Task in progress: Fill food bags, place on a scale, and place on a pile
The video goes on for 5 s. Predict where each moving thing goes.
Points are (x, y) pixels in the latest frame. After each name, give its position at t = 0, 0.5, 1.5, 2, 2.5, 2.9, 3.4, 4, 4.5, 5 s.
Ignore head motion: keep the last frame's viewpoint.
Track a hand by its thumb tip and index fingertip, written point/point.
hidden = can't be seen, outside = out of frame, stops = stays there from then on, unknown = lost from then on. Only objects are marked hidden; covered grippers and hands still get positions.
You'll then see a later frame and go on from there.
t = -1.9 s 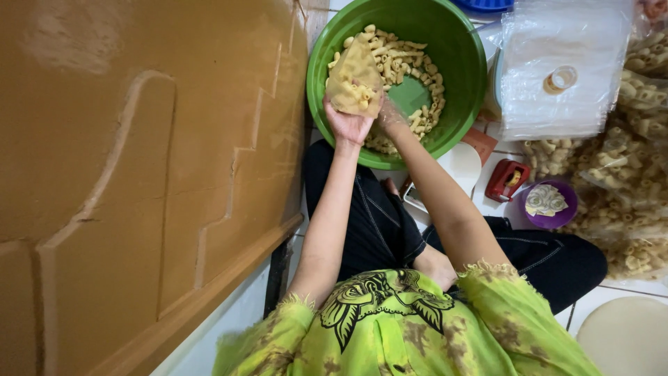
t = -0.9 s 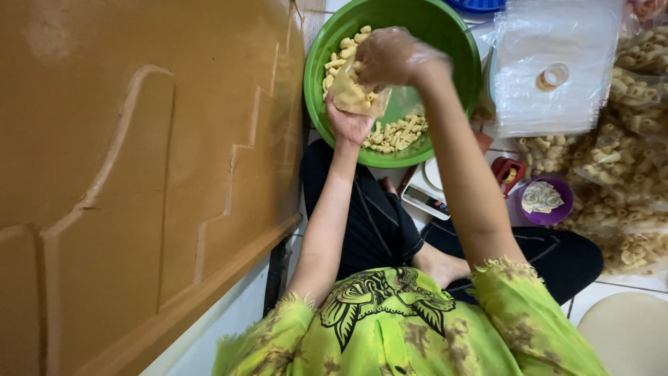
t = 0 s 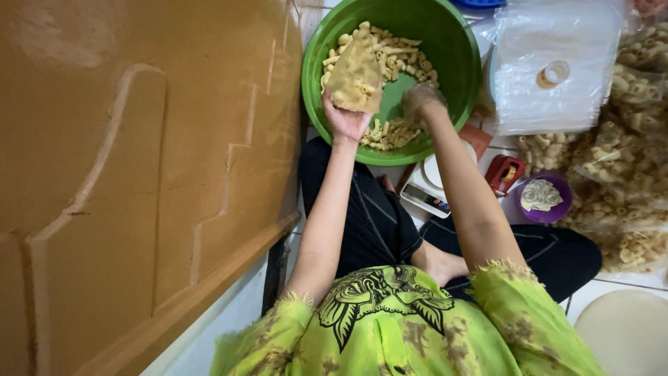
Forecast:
clear plastic bag of macaroni snacks: (354, 79) (355, 80) (357, 78) (351, 76) (350, 73) (333, 83) (336, 81) (339, 80) (349, 77) (373, 86)
handful of macaroni snacks: hidden hidden hidden hidden hidden hidden hidden hidden (401, 94) (391, 64)
left hand: (326, 83)/(348, 71) (327, 84)/(350, 70) (329, 87)/(356, 70) (330, 84)/(354, 73) (326, 86)/(353, 66) (312, 93)/(333, 68) (316, 89)/(338, 72) (318, 90)/(349, 67) (324, 87)/(353, 65) (336, 87)/(365, 71)
right hand: (413, 115)/(407, 111) (385, 126)/(385, 119) (401, 56)/(396, 52) (335, 65)/(339, 53) (401, 61)/(385, 48) (349, 95)/(336, 58) (388, 117)/(383, 112) (375, 116)/(374, 118) (403, 105)/(397, 92) (399, 70)/(391, 66)

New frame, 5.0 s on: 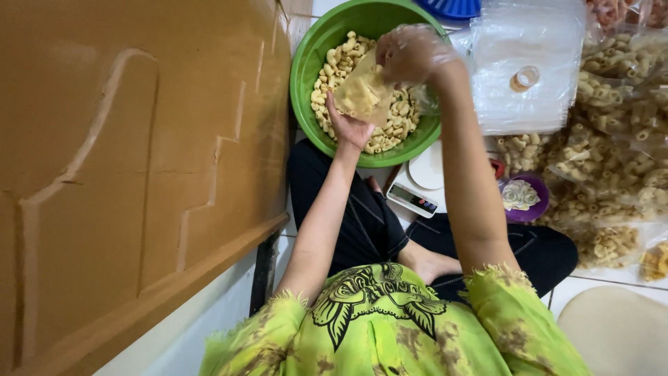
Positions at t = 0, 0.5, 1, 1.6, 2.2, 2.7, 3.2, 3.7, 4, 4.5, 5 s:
clear plastic bag of macaroni snacks: (362, 94) (363, 96) (381, 96) (390, 118) (405, 148) (357, 95) (340, 96) (335, 93) (337, 96) (340, 96) (365, 107)
left hand: (327, 94)/(355, 80) (330, 92)/(357, 77) (339, 105)/(378, 85) (354, 109)/(385, 98) (395, 147)/(398, 140) (323, 86)/(349, 86) (312, 91)/(333, 77) (308, 91)/(324, 76) (310, 94)/(327, 78) (310, 94)/(337, 77) (334, 103)/(365, 86)
right hand: (387, 77)/(379, 73) (361, 68)/(356, 68) (384, 89)/(394, 93) (410, 138)/(408, 135) (411, 198)/(398, 132) (423, 65)/(412, 62) (382, 108)/(382, 109) (384, 103)/(383, 99) (377, 98)/(376, 95) (395, 63)/(394, 61) (383, 95)/(370, 79)

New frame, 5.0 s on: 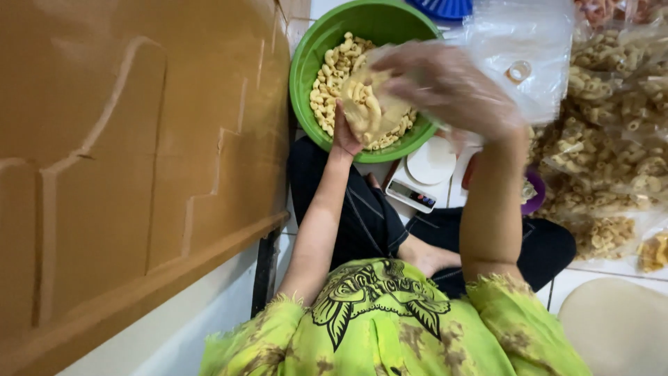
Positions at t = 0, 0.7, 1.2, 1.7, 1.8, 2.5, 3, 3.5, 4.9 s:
clear plastic bag of macaroni snacks: (367, 102) (446, 157) (455, 178) (433, 158) (433, 159) (441, 181) (436, 181) (439, 188) (425, 184)
left hand: (337, 100)/(367, 83) (428, 144)/(438, 138) (397, 163)/(397, 158) (387, 157)/(393, 149) (388, 156)/(394, 149) (396, 164)/(404, 158) (423, 164)/(445, 171) (418, 168)/(426, 169) (414, 161)/(415, 164)
right hand: (389, 81)/(375, 68) (493, 164)/(493, 159) (492, 171)/(488, 168) (468, 146)/(465, 145) (467, 147)/(463, 145) (478, 179)/(476, 175) (471, 213)/(486, 198) (476, 207)/(472, 188) (547, 191)/(549, 182)

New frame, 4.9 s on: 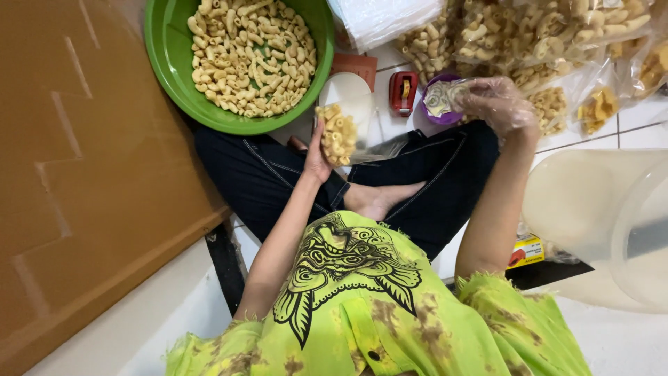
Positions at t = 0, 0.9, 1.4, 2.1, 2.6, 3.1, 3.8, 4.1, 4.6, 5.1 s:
clear plastic bag of macaroni snacks: (344, 134) (352, 130) (352, 126) (372, 139) (360, 142) (360, 137) (355, 142) stops
small printed paper label: (451, 96) hidden hidden hidden (352, 150) stops
left hand: (319, 116)/(331, 116) (346, 137)/(347, 119) (350, 131)/(352, 116) (312, 122)/(312, 114) (329, 111)/(326, 102) (342, 91)/(347, 88) (326, 101)/(330, 95) (327, 109)/(334, 104) (335, 109)/(332, 108) (331, 112)/(335, 109)
right hand: (455, 100)/(455, 89) (355, 138)/(354, 132) (472, 131)/(463, 95) (389, 118)/(397, 116) (372, 119)/(375, 112) (380, 94)/(381, 92) (375, 102)/(374, 95) (380, 100)/(375, 99) (376, 102)/(375, 97) (377, 108)/(374, 104)

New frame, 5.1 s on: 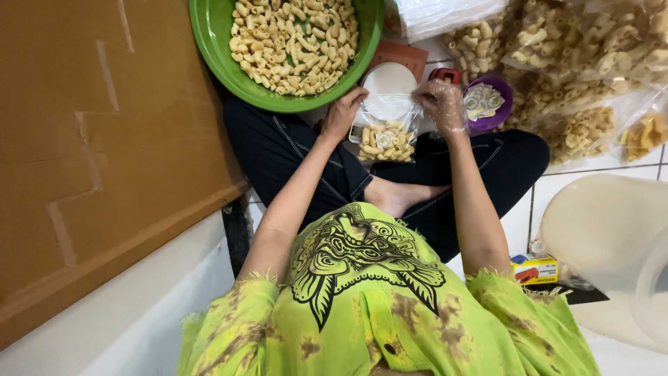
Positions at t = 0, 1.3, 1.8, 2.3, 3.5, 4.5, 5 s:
left hand: (365, 97)/(370, 94) (368, 102)/(365, 106) (369, 108)/(365, 105) (366, 101)/(368, 101) (402, 105)/(397, 100) (387, 102)/(385, 105) (384, 100)/(379, 102)

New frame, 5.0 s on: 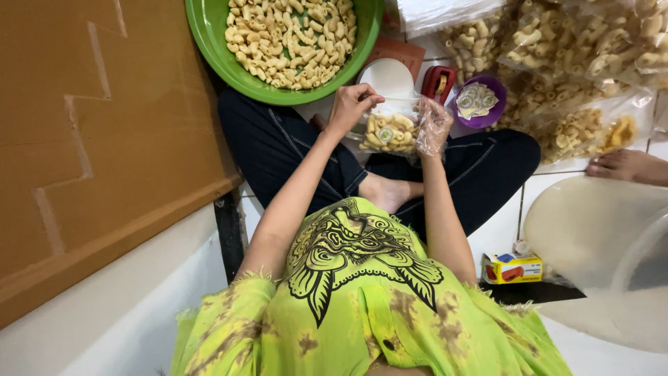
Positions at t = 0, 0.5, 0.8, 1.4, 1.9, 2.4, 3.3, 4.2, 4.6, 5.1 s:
clear plastic bag of macaroni snacks: (391, 128) (383, 141) (381, 140) (380, 141) (380, 140) (380, 141) (380, 146) (384, 134) (399, 133) (380, 137)
left hand: (384, 99)/(379, 101) (375, 107)/(372, 109) (372, 107)/(371, 107) (373, 107)/(369, 107) (374, 106)/(369, 107) (374, 106)/(369, 107) (364, 113)/(362, 115) (163, 366)/(108, 332) (362, 133)/(360, 124) (373, 104)/(369, 101)
right hand: (420, 98)/(419, 97) (415, 113)/(414, 110) (413, 112)/(412, 110) (413, 111)/(412, 109) (412, 112)/(411, 110) (412, 112)/(410, 110) (409, 117)/(408, 115) (436, 118)/(427, 109) (438, 103)/(434, 107) (413, 110)/(408, 111)

